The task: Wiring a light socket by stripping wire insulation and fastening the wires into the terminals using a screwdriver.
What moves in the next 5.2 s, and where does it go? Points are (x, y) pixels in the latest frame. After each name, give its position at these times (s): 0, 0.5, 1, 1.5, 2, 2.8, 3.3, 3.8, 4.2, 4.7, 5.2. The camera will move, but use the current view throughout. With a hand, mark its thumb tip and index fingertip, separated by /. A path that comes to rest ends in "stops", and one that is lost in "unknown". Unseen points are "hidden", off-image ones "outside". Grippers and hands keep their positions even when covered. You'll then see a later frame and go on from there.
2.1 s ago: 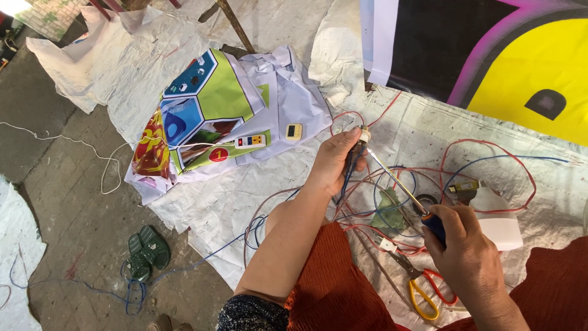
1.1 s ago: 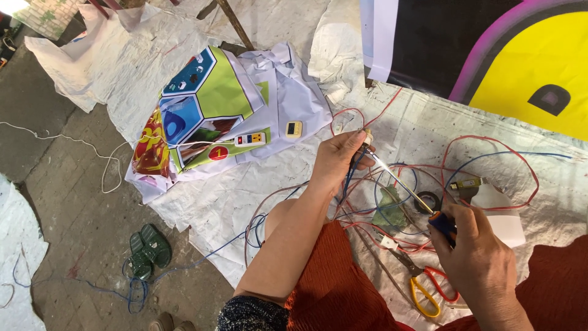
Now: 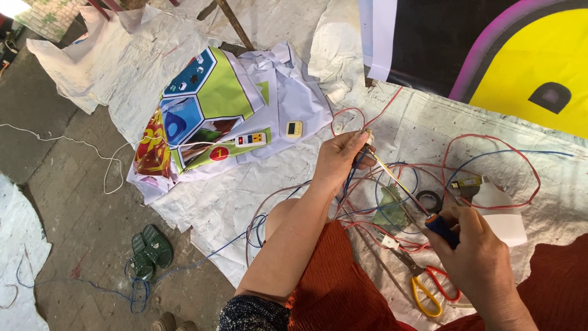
screwdriver with blue and orange handle: (418, 203) (417, 203) (416, 206) (453, 204) (422, 235) (429, 248) (437, 263) stops
white light socket body: (367, 142) (367, 142) (369, 144) (348, 126) (360, 135) (478, 216) (487, 211) (496, 206) (504, 201) (496, 190) (512, 199)
cream socket cap: hidden hidden hidden hidden hidden hidden (339, 236) (323, 174) (344, 84) (473, 184) (466, 198)
blue two-core wire: (345, 188) (345, 188) (345, 189) (342, 173) (353, 168) (321, 194) (314, 255) (304, 189) (290, 79) outside (424, 197)
left hand: (364, 135)/(370, 142) (365, 136)/(370, 142) (368, 137)/(373, 142) (344, 121)/(349, 120) (363, 131)/(362, 126) (308, 203)/(303, 189) (296, 261)/(297, 259) (284, 199)/(289, 199) (231, 108)/(234, 116) (147, 54)/(163, 23) (215, 187)/(207, 156)
right hand: (430, 238)/(449, 215) (430, 235)/(442, 216) (431, 239)/(435, 222) (461, 230)/(471, 213) (423, 250)/(425, 233) (478, 211)/(481, 200) (483, 227)/(478, 205) (510, 213)/(511, 201) (502, 195)/(500, 195) (513, 185)/(489, 183) (528, 201)/(511, 190)

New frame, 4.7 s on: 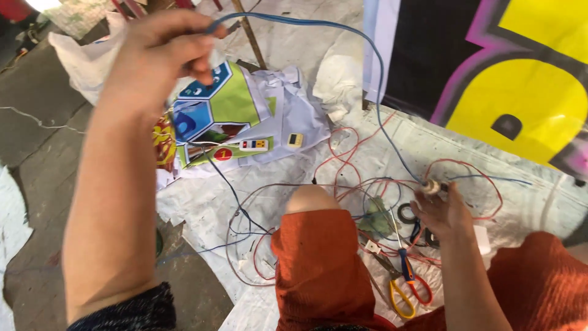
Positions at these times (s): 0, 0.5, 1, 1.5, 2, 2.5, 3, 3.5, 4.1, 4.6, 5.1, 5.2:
white light socket body: (443, 188) (447, 183) (391, 182) (419, 184) (424, 186) (411, 201) (409, 205) (407, 206) (406, 206) (402, 187) (408, 178) (404, 176)
cream socket cap: (429, 188) (419, 191) (393, 194) (403, 202) (404, 208) (394, 208) (393, 211) (392, 212) (391, 209) (403, 203) (415, 196) (415, 197)
blue two-core wire: (317, 23) (385, 184) (375, 166) (379, 163) (391, 158) (387, 164) (385, 163) (385, 164) (387, 163) (374, 167) (361, 168) (359, 169)
left hand: (204, 47)/(215, 30) (219, 164)/(216, 138) (388, 203)/(390, 192) (402, 205)/(401, 210) (401, 201)/(412, 215) (397, 210)/(396, 213) (394, 208)/(388, 217) (396, 208)/(383, 213) (395, 207)/(381, 213) (409, 204)/(413, 179) (415, 189)/(406, 170) (410, 179)/(400, 173)
right hand: (455, 182)/(438, 183) (456, 183)/(446, 176) (413, 183)/(409, 180) (436, 185)/(424, 166) (435, 200)/(426, 177) (415, 221)/(413, 195) (413, 225)/(411, 200) (410, 227)/(412, 204) (409, 226)/(409, 204) (411, 214)/(414, 176) (399, 207)/(419, 190) (402, 208)/(419, 191)

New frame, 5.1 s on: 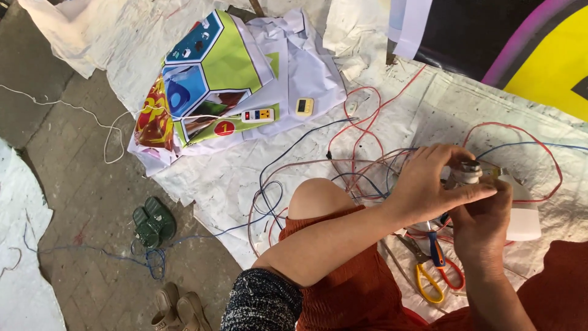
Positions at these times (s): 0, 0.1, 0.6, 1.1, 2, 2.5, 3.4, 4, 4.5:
white light socket body: (469, 170) (463, 167) (453, 173) (454, 180) (450, 167) (446, 174) (440, 174) (434, 172) (426, 162)
cream socket cap: (467, 183) (466, 184) (464, 189) (459, 198) (455, 181) (451, 188) (445, 186) stops
blue two-core wire: (402, 152) (400, 152) (406, 150) (407, 150) (413, 186) (417, 208) (416, 207) (414, 208) (411, 201)
left hand: (484, 194)/(468, 161) (480, 183)/(459, 163) (466, 184)/(449, 170) (466, 188)/(457, 177) (460, 170)/(452, 164) (449, 164)/(451, 164) (449, 163)/(450, 162) (444, 156)/(438, 168) (436, 148)/(430, 159)
right hand: (447, 200)/(479, 182) (451, 202)/(478, 183) (447, 198)/(473, 178) (478, 193)/(449, 198) (461, 195)/(454, 177) (456, 192)/(446, 182) (427, 194)/(463, 176) (427, 193)/(452, 181) (430, 193)/(455, 178)

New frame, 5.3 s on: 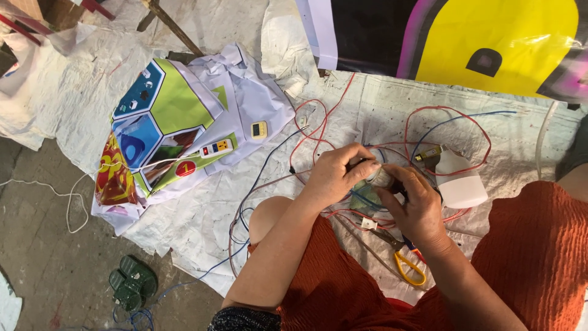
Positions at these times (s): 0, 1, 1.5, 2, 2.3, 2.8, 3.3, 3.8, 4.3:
white light socket body: (370, 171) (376, 170) (380, 172) (386, 177) (385, 177) (381, 174) (381, 174) (377, 179) (378, 178)
cream socket cap: (382, 177) (385, 178) (390, 182) (393, 186) (391, 186) (390, 182) (387, 184) stops
blue two-core wire: (364, 199) (360, 215) (372, 205) (371, 220) (369, 232) (372, 209) (371, 216) (359, 232) (363, 219)
left hand: (376, 165)/(374, 161) (379, 160)/(375, 167) (388, 167)/(381, 169) (393, 165)/(384, 180) (390, 165)/(379, 183) (380, 164)/(385, 160) (388, 162)/(385, 162) (384, 163)/(373, 175) (385, 164)/(369, 174)
right hand: (375, 188)/(386, 170) (373, 186)/(392, 167) (376, 189)/(393, 171) (383, 193)/(393, 181) (395, 187)/(380, 196) (380, 194)/(390, 173) (379, 192)/(380, 182) (377, 190)/(375, 200) (371, 195)/(383, 177)

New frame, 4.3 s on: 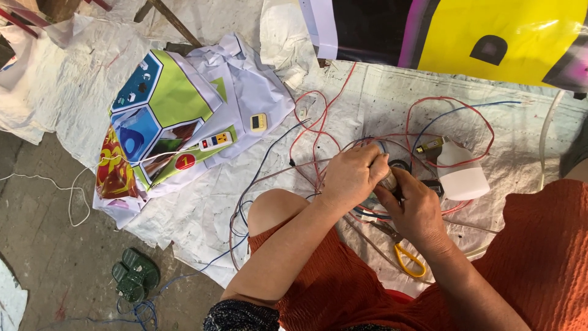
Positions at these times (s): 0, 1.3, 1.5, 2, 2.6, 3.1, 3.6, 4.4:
white light socket body: (382, 173) (386, 171) (385, 176) (383, 172) (382, 184) (379, 173) (378, 182) (377, 185)
cream socket cap: (389, 181) (390, 179) (389, 185) (390, 179) (388, 195) (386, 181) (383, 191) (384, 195)
right hand: (376, 190)/(387, 171) (376, 193)/(391, 188) (377, 189)/(382, 198) (379, 188)/(393, 170) (400, 184)/(381, 207) (375, 194)/(393, 173) (394, 186)/(376, 181) (387, 201)/(372, 202)

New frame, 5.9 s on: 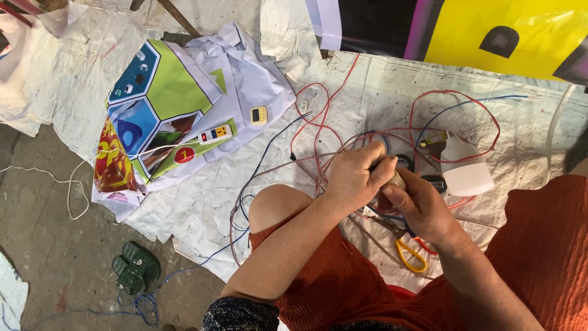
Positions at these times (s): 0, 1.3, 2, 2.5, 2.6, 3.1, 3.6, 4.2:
white light socket body: (389, 175) (380, 167) (378, 164) (380, 166) (379, 166) (381, 179) (385, 171) (381, 169)
cream socket cap: (395, 183) (389, 175) (387, 171) (387, 174) (389, 173) (388, 188) (392, 179) (388, 176)
blue two-core wire: (381, 215) (373, 202) (368, 199) (367, 203) (369, 202) (364, 218) (372, 212) (372, 210)
left hand: (398, 158)/(381, 170) (378, 142)/(376, 164) (377, 144)/(370, 162) (384, 147)/(371, 164) (383, 145)/(371, 160) (388, 158)/(377, 169) (389, 153)/(376, 165) (383, 148)/(368, 165)
right hand: (384, 190)/(377, 192) (387, 177)/(386, 170) (373, 189)/(396, 161) (387, 186)/(381, 179) (375, 188)/(395, 157) (402, 174)/(383, 206) (380, 186)/(387, 172) (380, 184)/(387, 173)

